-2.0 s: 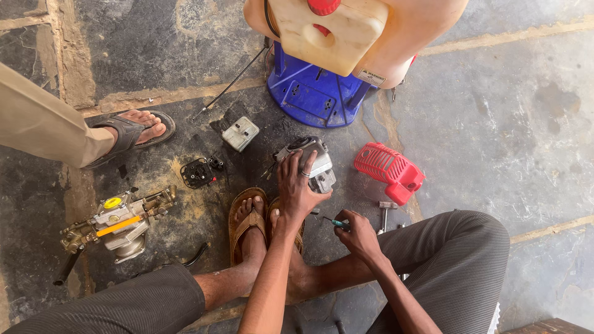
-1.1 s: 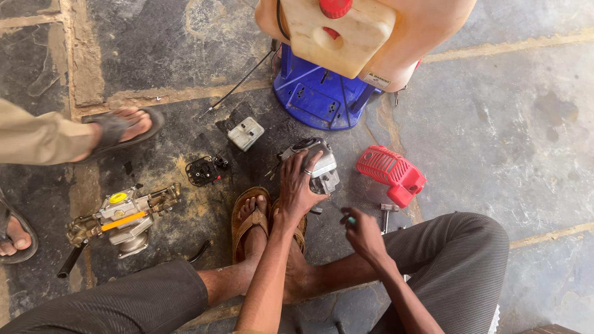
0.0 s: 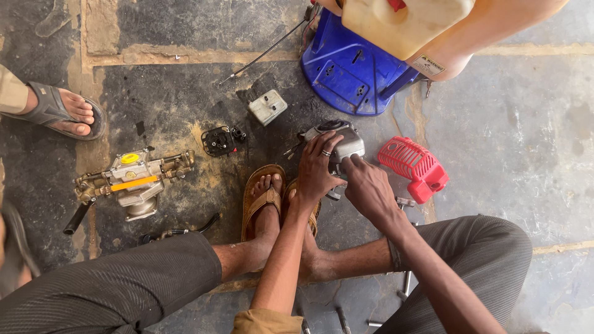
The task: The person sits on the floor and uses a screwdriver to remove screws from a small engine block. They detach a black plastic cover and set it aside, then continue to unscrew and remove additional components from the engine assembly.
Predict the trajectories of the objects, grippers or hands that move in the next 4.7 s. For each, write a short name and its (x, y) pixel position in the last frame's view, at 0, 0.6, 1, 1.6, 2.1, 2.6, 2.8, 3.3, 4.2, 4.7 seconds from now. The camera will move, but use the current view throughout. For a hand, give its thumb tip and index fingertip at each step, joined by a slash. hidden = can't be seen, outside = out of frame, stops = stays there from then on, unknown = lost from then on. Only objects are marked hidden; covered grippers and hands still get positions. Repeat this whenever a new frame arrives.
teal T-handle screwdriver: (344, 169) (345, 170) (356, 172) hidden hidden (334, 183) (344, 171) (345, 172) (347, 172) hidden
left hand: (348, 181)/(341, 136) (348, 181)/(341, 137) (349, 182)/(340, 134) (348, 181)/(341, 134) (342, 164)/(337, 135) (346, 172)/(334, 137) (349, 175)/(332, 140) (348, 169)/(329, 141) (335, 167)/(335, 137) (348, 183)/(335, 137)
right hand: (357, 180)/(350, 167) (355, 178)/(348, 166) (356, 175)/(353, 166) (355, 176)/(351, 165) (330, 181)/(336, 171) (324, 188)/(330, 189) (333, 175)/(332, 174) (347, 155)/(356, 168) (333, 163)/(336, 181) (417, 163)/(412, 191)

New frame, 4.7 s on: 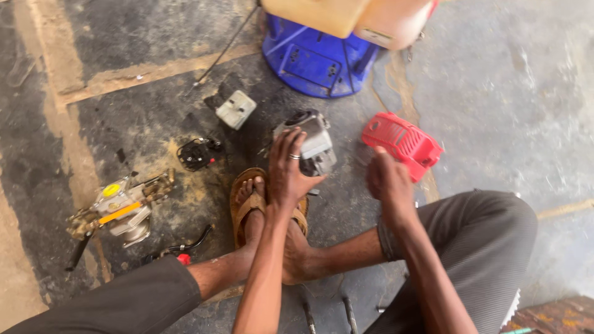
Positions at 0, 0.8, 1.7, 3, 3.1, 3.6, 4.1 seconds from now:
teal T-handle screwdriver: hidden hidden hidden hidden (314, 164) (337, 159) (365, 152)
left hand: (327, 176)/(301, 132) (322, 179)/(305, 127) (321, 159)/(302, 128) (321, 162)/(303, 128) (317, 164)/(302, 129) (323, 162)/(306, 129) (322, 172)/(306, 125)
right hand: (384, 150)/(383, 181) (334, 132)/(339, 166) (299, 166)/(310, 173) (303, 169)/(308, 173) (305, 170)/(307, 172) (305, 174)/(305, 173) (353, 149)/(354, 160)

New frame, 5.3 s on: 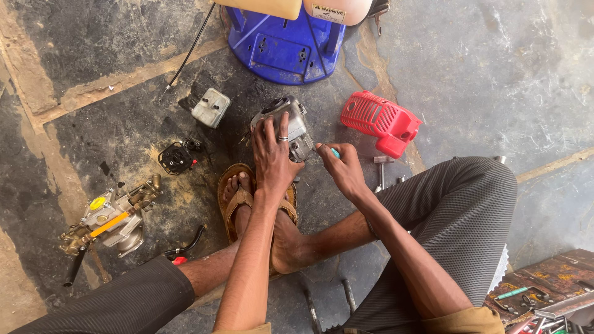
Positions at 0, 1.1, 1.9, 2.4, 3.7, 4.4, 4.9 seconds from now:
teal T-handle screwdriver: (329, 152) (321, 154) (301, 167) (299, 169) (324, 173) (301, 174) (299, 166)
left hand: (303, 165)/(283, 113) (306, 163)/(285, 112) (293, 148)/(283, 111) (290, 151)/(279, 120) (276, 150)/(295, 107) (279, 150)/(296, 110) (284, 151)/(295, 111)
right hand: (319, 146)/(323, 166) (309, 150)/(327, 171) (282, 173)/(298, 186) (283, 167)/(294, 184) (310, 176)/(323, 193) (295, 181)/(305, 190) (303, 167)/(314, 183)

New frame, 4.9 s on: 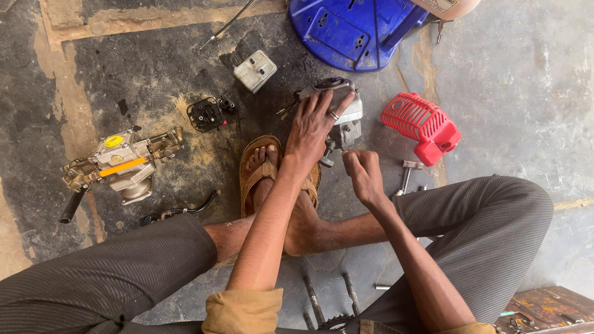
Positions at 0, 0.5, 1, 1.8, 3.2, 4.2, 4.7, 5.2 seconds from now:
teal T-handle screwdriver: (344, 151) (343, 149) (341, 146) (337, 154) (341, 155) (334, 162) (331, 163) (332, 158)
left hand: (320, 133)/(351, 94) (314, 128)/(352, 94) (317, 125)/(352, 91) (325, 126)/(359, 91) (355, 139)/(350, 94) (351, 144)/(339, 98) stops
right hand: (350, 153)/(355, 171) (357, 144)/(358, 167) (350, 145)/(352, 167) (329, 174)/(340, 176) (326, 162)/(328, 165) (324, 165)/(331, 166) (323, 168)/(329, 167) (325, 161)/(332, 167)

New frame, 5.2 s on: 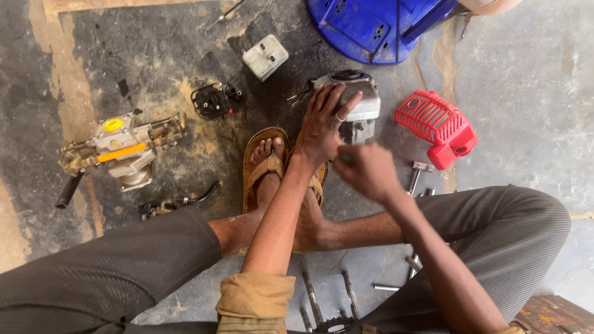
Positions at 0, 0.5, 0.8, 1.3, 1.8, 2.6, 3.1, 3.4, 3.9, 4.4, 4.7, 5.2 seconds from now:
small grey engine block: (353, 105) (356, 101) (353, 103) (351, 102) (353, 100) (355, 101) (357, 98) (357, 99) (356, 99) (357, 98) (354, 97) (347, 92)
teal T-handle screwdriver: (346, 157) (350, 159) (372, 195) (388, 241) (387, 240) (387, 234) (389, 233) (389, 233) (388, 233) (389, 232) (389, 229) (434, 243)
right hand: (339, 160)/(345, 166) (342, 163)/(349, 161) (371, 208)/(368, 193) (380, 243)/(379, 235) (382, 242)/(377, 233) (386, 240)/(379, 232) (386, 238)/(383, 231) (387, 236)/(383, 229) (384, 236)/(381, 230) (383, 234)/(383, 227) (383, 230)/(381, 223) (399, 227)/(394, 214)

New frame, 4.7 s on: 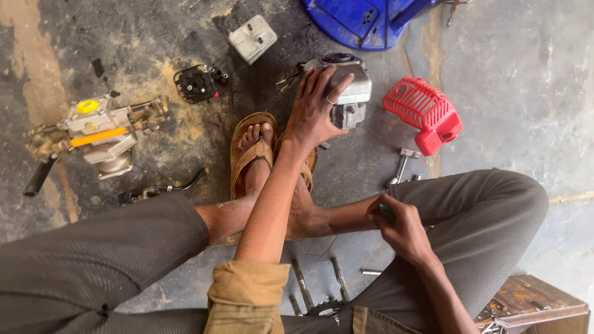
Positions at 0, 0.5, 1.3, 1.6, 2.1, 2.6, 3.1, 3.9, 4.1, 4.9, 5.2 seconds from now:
small grey engine block: (343, 88) (337, 83) (343, 96) (343, 96) (343, 96) (343, 96) (343, 96) (343, 96) (343, 96) (338, 100) (337, 102)
teal T-handle screwdriver: (383, 212) (419, 215) (486, 220) (515, 259) outside (556, 222) (530, 160) (489, 147) stops
left hand: (347, 132)/(350, 75) (347, 125)/(351, 71) (139, 81)/(115, 4) outside (77, 75)/(62, 20) (151, 57)/(133, 8) (193, 43)/outside (230, 112)/(224, 66) (303, 122)/(295, 52) (322, 118)/(339, 58) (328, 125)/(343, 62)
right hand: (375, 218)/(374, 210) (391, 214)/(386, 201) (476, 208)/(470, 197) (502, 237)/(490, 226) outside/(560, 327) outside (512, 156)/(506, 151) (494, 134)/(494, 123) (454, 115)/(452, 89) (347, 117)/(371, 65) (352, 117)/(358, 61)

